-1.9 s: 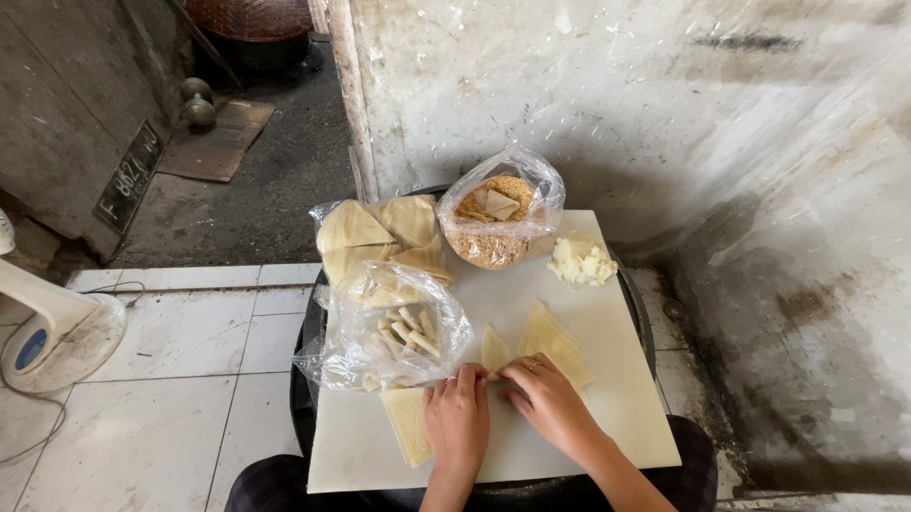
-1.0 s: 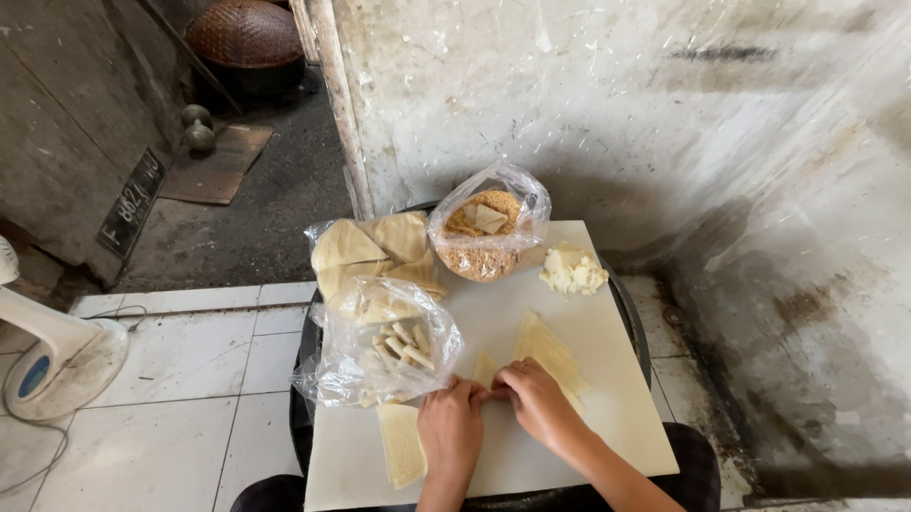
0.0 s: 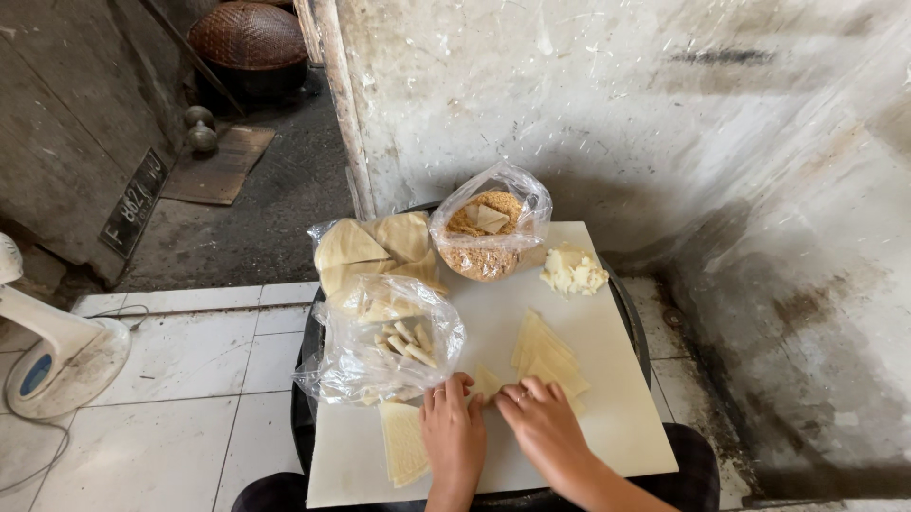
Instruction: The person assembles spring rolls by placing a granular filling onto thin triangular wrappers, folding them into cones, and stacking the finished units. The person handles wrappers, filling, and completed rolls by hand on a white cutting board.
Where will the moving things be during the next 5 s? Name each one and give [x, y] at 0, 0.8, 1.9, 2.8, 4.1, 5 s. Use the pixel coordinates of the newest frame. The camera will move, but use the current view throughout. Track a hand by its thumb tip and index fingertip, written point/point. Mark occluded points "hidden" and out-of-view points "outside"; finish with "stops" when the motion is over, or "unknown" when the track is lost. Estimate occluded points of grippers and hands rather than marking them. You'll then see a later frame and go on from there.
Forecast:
thin triangular spring roll wrapper: [485, 384] [481, 336] hidden hidden hidden hidden
thin triangular spring roll wrapper: hidden hidden [553, 377] [480, 354] [483, 365] [483, 365]
left hand: [478, 396]/[467, 385] [475, 416]/[468, 410] [522, 409]/[518, 403] [475, 393]/[470, 380] [474, 376]/[458, 371] [468, 374]/[458, 366]
right hand: [517, 411]/[501, 392] [495, 350]/[497, 323] [560, 416]/[559, 418] [500, 352]/[504, 351] [463, 219]/[457, 212] [486, 206]/[481, 202]

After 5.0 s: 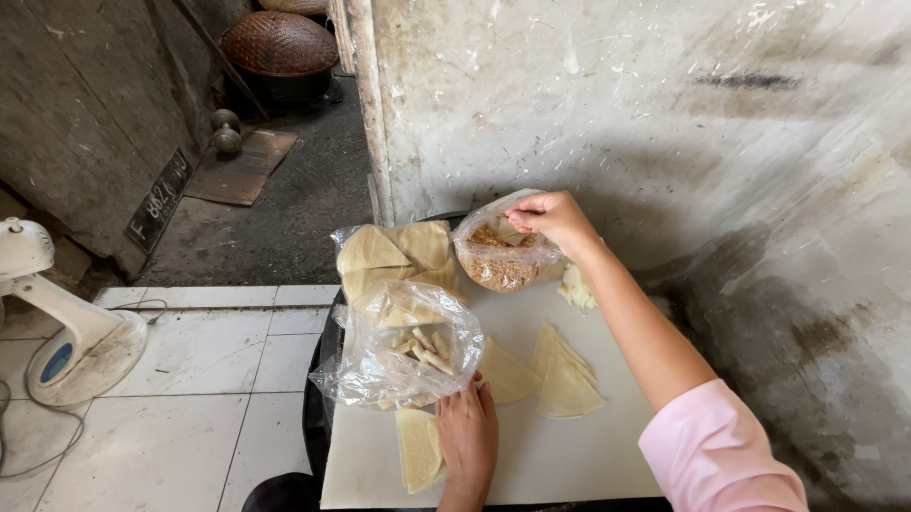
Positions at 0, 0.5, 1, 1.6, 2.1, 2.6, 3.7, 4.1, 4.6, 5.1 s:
left hand: [485, 384]/[476, 375] [484, 387]/[472, 374] [484, 389]/[474, 375] [485, 389]/[476, 377] [485, 390]/[476, 377] [484, 395]/[472, 374] [492, 390]/[489, 388] [486, 380]/[484, 374] [493, 382]/[489, 384] [494, 386]/[490, 387]
right hand: [510, 217]/[506, 213] [502, 374]/[497, 367] [518, 384]/[505, 375] [504, 214]/[506, 206] [518, 212]/[512, 204] [532, 379]/[512, 358] [515, 406]/[514, 384] [508, 374]/[511, 360] [521, 383]/[507, 377] [517, 390]/[512, 383]

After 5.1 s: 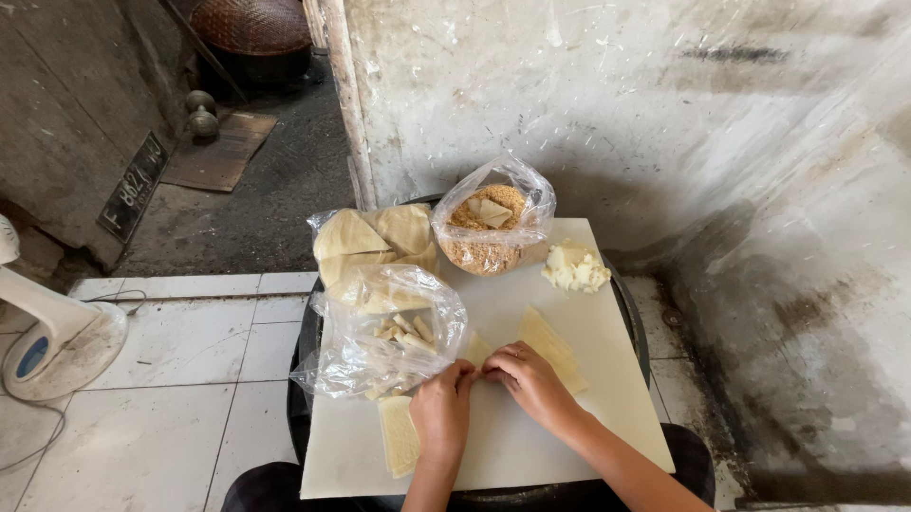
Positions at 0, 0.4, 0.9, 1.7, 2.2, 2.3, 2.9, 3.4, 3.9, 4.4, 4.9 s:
thin triangular spring roll wrapper: [478, 356] [481, 366] [478, 363] [490, 349] [496, 318] [493, 304] hidden hidden hidden hidden hidden
thin triangular spring roll wrapper: hidden hidden hidden hidden hidden hidden [539, 353] [584, 321] [478, 360] stops
left hand: [472, 372]/[469, 373] [472, 371]/[468, 375] [471, 376]/[467, 378] [455, 370]/[461, 358] [487, 374]/[481, 370] [514, 384]/[501, 377] [523, 389]/[514, 388] [519, 392]/[512, 381] [468, 367]/[452, 359] stops
right hand: [496, 375]/[490, 367] [491, 377]/[491, 373] [498, 378]/[488, 373] [517, 358]/[492, 319] [504, 331]/[508, 316] [501, 319]/[506, 311] [544, 410]/[543, 397] [612, 310]/[607, 310] [500, 335]/[495, 327] [454, 225]/[443, 220] [462, 213]/[460, 204]

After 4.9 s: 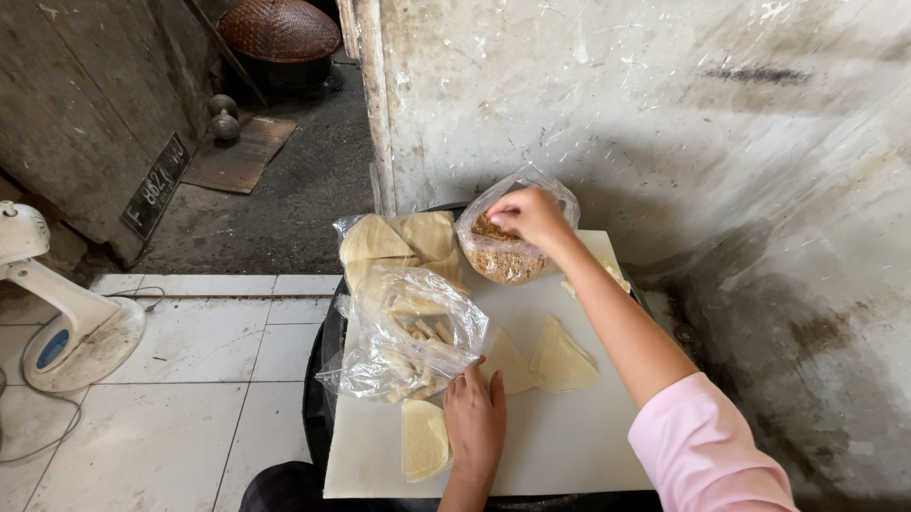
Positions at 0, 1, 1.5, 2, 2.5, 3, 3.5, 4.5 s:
thin triangular spring roll wrapper: [508, 366] [508, 366] [508, 366] [508, 366] [508, 366] [503, 367] [504, 364] [512, 403]
left hand: [496, 374]/[480, 362] [483, 376]/[475, 374] [485, 375]/[479, 377] [486, 377]/[474, 364] [485, 383]/[478, 368] [481, 380]/[476, 378] [479, 379]/[475, 380] [489, 416]/[486, 389]
right hand: [492, 220]/[490, 211] [520, 381]/[502, 365] [549, 261]/[532, 264] [514, 206]/[507, 204] [529, 249]/[530, 236] [551, 419]/[521, 368] [534, 410]/[495, 374] [554, 429]/[549, 409]

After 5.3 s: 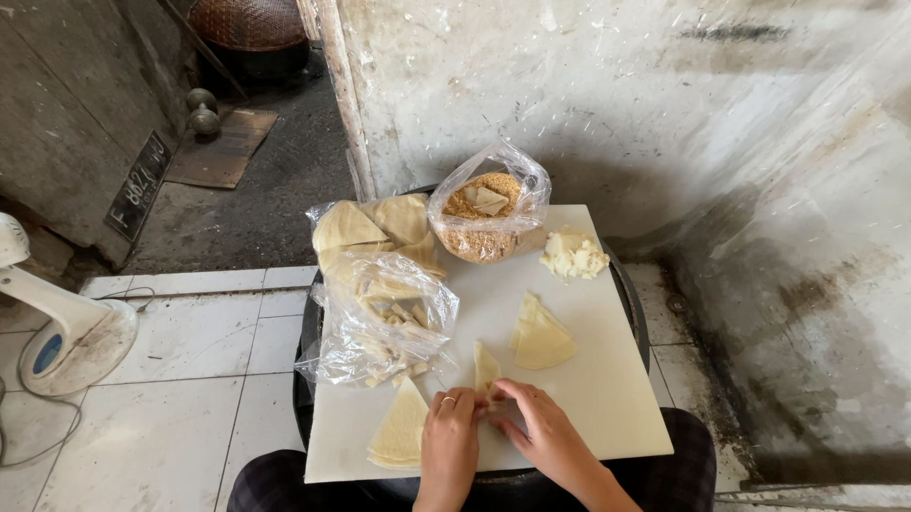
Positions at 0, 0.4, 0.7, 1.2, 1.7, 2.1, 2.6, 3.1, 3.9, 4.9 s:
thin triangular spring roll wrapper: [487, 375] [485, 370] [487, 374] [485, 374] [487, 384] [482, 383] [485, 342] hidden hidden hidden
thin triangular spring roll wrapper: hidden hidden hidden hidden hidden hidden hidden hidden [584, 291] [476, 360]
left hand: [477, 410]/[479, 403] [480, 380]/[471, 374] [484, 397]/[479, 389] [479, 389]/[476, 388] [484, 402]/[473, 398] [467, 394]/[450, 377] [477, 394]/[466, 380] [514, 364]/[499, 355] [494, 359]/[493, 338] [472, 368]/[462, 361]
right hand: [504, 417]/[500, 381] [500, 385]/[498, 373] [506, 401]/[498, 387] [497, 394]/[498, 387] [501, 400]/[504, 393] [506, 396]/[493, 359] [491, 350]/[493, 322] [520, 312]/[519, 302] [595, 287]/[592, 284] [494, 197]/[489, 189]

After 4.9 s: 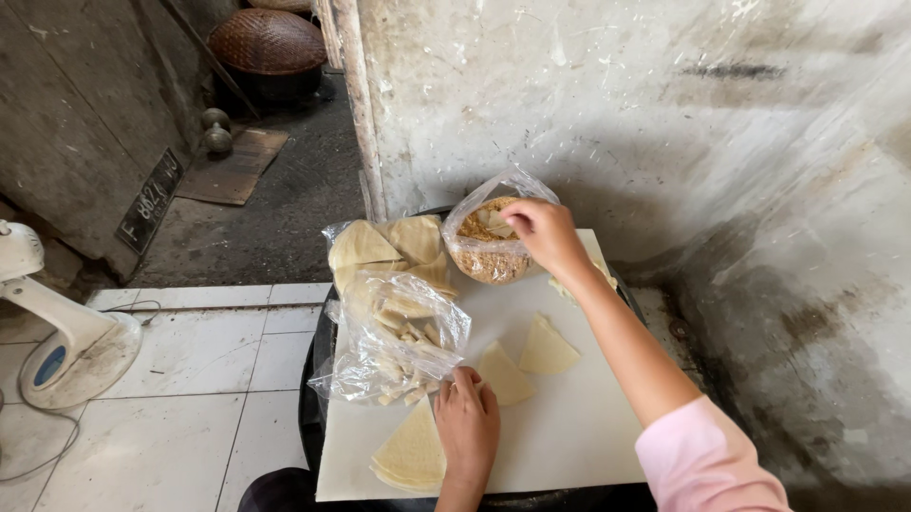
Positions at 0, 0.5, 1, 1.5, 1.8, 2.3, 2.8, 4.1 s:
right hand: [509, 220]/[503, 213] [476, 245]/[470, 241] [506, 236]/[498, 231] [505, 410]/[486, 387] [507, 379]/[494, 367] [538, 371]/[537, 343] [546, 408]/[554, 375] [507, 392]/[501, 387]

